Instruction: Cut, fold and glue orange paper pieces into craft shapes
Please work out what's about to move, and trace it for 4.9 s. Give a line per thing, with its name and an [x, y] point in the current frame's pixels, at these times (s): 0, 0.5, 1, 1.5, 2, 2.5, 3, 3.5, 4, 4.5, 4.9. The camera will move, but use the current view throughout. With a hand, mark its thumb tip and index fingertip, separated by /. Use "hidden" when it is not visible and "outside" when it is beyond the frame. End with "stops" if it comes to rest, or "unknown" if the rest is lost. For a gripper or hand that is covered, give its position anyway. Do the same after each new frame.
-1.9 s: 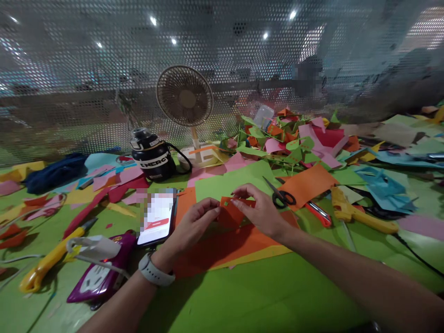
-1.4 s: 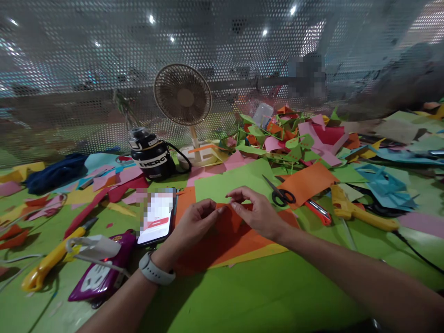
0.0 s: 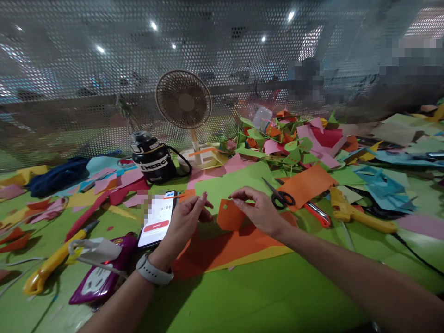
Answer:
notched orange paper cutout: [231, 215] [230, 214] [236, 224] [242, 224] [233, 218] [234, 219] [234, 215] [233, 217] [231, 220] [234, 214] [235, 213]
left hand: [209, 194]/[210, 209] [231, 218]/[222, 224] [235, 225]/[230, 233] [237, 227]/[221, 236] [234, 221]/[223, 231] [233, 222]/[227, 230] [215, 203]/[215, 205] [208, 193]/[211, 213] [211, 194]/[212, 207] [233, 221]/[226, 207] [234, 222]/[228, 207]
right hand: [235, 200]/[231, 200] [233, 202]/[230, 202] [223, 212]/[231, 213] [237, 189]/[244, 205] [227, 203]/[235, 209] [229, 201]/[238, 212] [233, 197]/[242, 208] [231, 199]/[239, 210] [230, 202]/[237, 212] [227, 207]/[231, 193] [227, 211]/[226, 191]

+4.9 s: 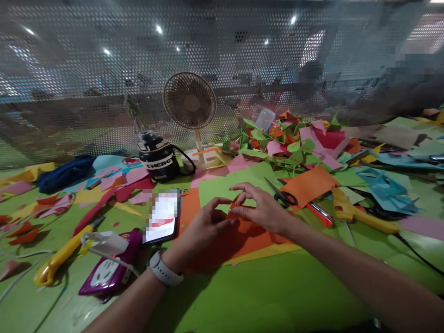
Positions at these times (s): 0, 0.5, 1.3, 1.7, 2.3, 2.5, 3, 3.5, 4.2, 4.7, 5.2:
notched orange paper cutout: [239, 211] [245, 207] [239, 194] [244, 205] [243, 201] [242, 201] [243, 201] [237, 190] [232, 185] stops
yellow hot glue gun: [352, 212] [352, 212] [352, 212] [352, 212] [352, 212] [352, 212] [376, 212] [285, 184] [266, 193] [255, 199] hidden
left hand: [238, 220]/[232, 205] [233, 211]/[226, 201] [224, 202]/[218, 190] [221, 200]/[215, 190] [223, 202]/[218, 194] [222, 202]/[218, 194] [223, 203]/[217, 191] [220, 199]/[214, 190] stops
right hand: [232, 209]/[230, 189] [249, 179]/[255, 196] [312, 124]/[304, 149] outside [402, 149]/[407, 148] [368, 195]/[362, 188] [383, 221]/[371, 206] [273, 199]/[269, 194] unknown

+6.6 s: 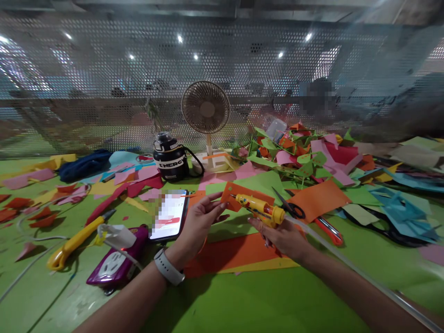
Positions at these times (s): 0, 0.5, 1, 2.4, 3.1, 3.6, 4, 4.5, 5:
notched orange paper cutout: [242, 191] [242, 191] [239, 191] [230, 181] [225, 181] [227, 186] [231, 193] [236, 199] [237, 200]
yellow hot glue gun: [262, 208] [261, 208] [261, 211] hidden [340, 217] stops
left hand: [230, 204]/[224, 195] [229, 204]/[225, 194] [229, 204]/[226, 193] [211, 190]/[207, 183] [210, 190]/[207, 185] [213, 193]/[209, 187] [223, 200]/[218, 194] [227, 205]/[224, 199] [230, 206]/[225, 200]
right hand: [252, 226]/[250, 224] [253, 226]/[253, 228] [253, 222]/[258, 226] [304, 226]/[290, 208] [191, 318]/[202, 272] [241, 199]/[219, 208] [263, 182]/[240, 186] [248, 195]/[235, 182] [240, 211]/[230, 195]

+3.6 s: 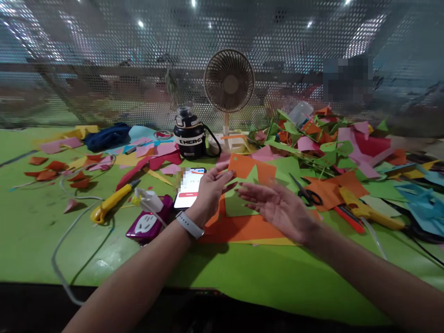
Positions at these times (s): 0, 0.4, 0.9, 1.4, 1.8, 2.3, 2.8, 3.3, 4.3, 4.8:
notched orange paper cutout: [250, 166] [253, 174] [259, 179] [260, 181] [261, 180] [264, 182] [267, 184] [272, 188] stops
left hand: [237, 171]/[231, 166] [245, 180]/[239, 174] [249, 185]/[244, 179] [251, 186]/[246, 180] [253, 186]/[248, 180] [257, 187]/[250, 180] [261, 189]/[252, 181] [264, 195]/[257, 184] [255, 186]/[247, 177] [255, 186]/[248, 177]
right hand: [268, 178]/[243, 186] [293, 164]/[267, 166] [276, 175]/[259, 163] [264, 190]/[252, 175] [263, 191]/[252, 176] [269, 181]/[264, 163] [269, 183]/[264, 162] [265, 183]/[263, 165] [335, 132]/[332, 134] unknown

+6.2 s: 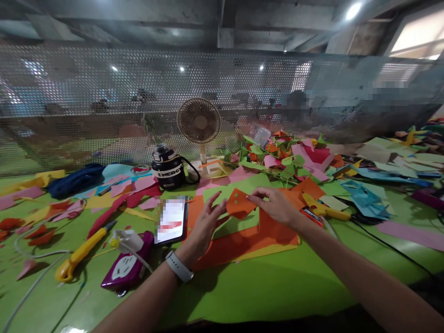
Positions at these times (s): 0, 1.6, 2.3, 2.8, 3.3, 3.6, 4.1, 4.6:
notched orange paper cutout: [244, 204] [244, 199] [234, 188] [235, 188] stops
yellow hot glue gun: [319, 208] [334, 192] [255, 200] stops
left hand: [226, 201]/[223, 194] [232, 207]/[231, 210] [226, 201]/[227, 204] stops
right hand: [246, 196]/[250, 205] [326, 200]/[323, 199] [248, 214]/[245, 212] unknown

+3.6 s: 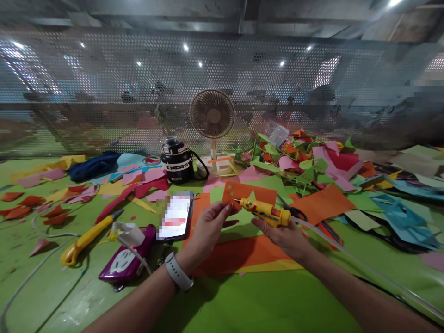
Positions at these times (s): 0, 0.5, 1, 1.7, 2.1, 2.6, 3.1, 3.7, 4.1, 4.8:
notched orange paper cutout: [247, 192] [247, 192] [248, 192] [244, 192] [241, 193] [236, 183] [235, 185] [229, 182] [229, 183] [234, 193]
yellow hot glue gun: [268, 212] [267, 211] [267, 211] [266, 215] [276, 206] [327, 214] [329, 217] [331, 221] stops
left hand: [237, 206]/[237, 208] [236, 205]/[238, 206] [237, 206]/[238, 206] [234, 209]/[237, 208] [232, 205]/[232, 208] [223, 195]/[221, 195] [217, 192]/[215, 193] [212, 188]/[212, 191] [212, 189]/[212, 192] [229, 200]/[227, 204]
right hand: [252, 220]/[246, 218] [253, 221]/[248, 220] [252, 221]/[250, 218] [252, 222]/[251, 220] [276, 212]/[275, 208] [331, 226]/[320, 215] unknown

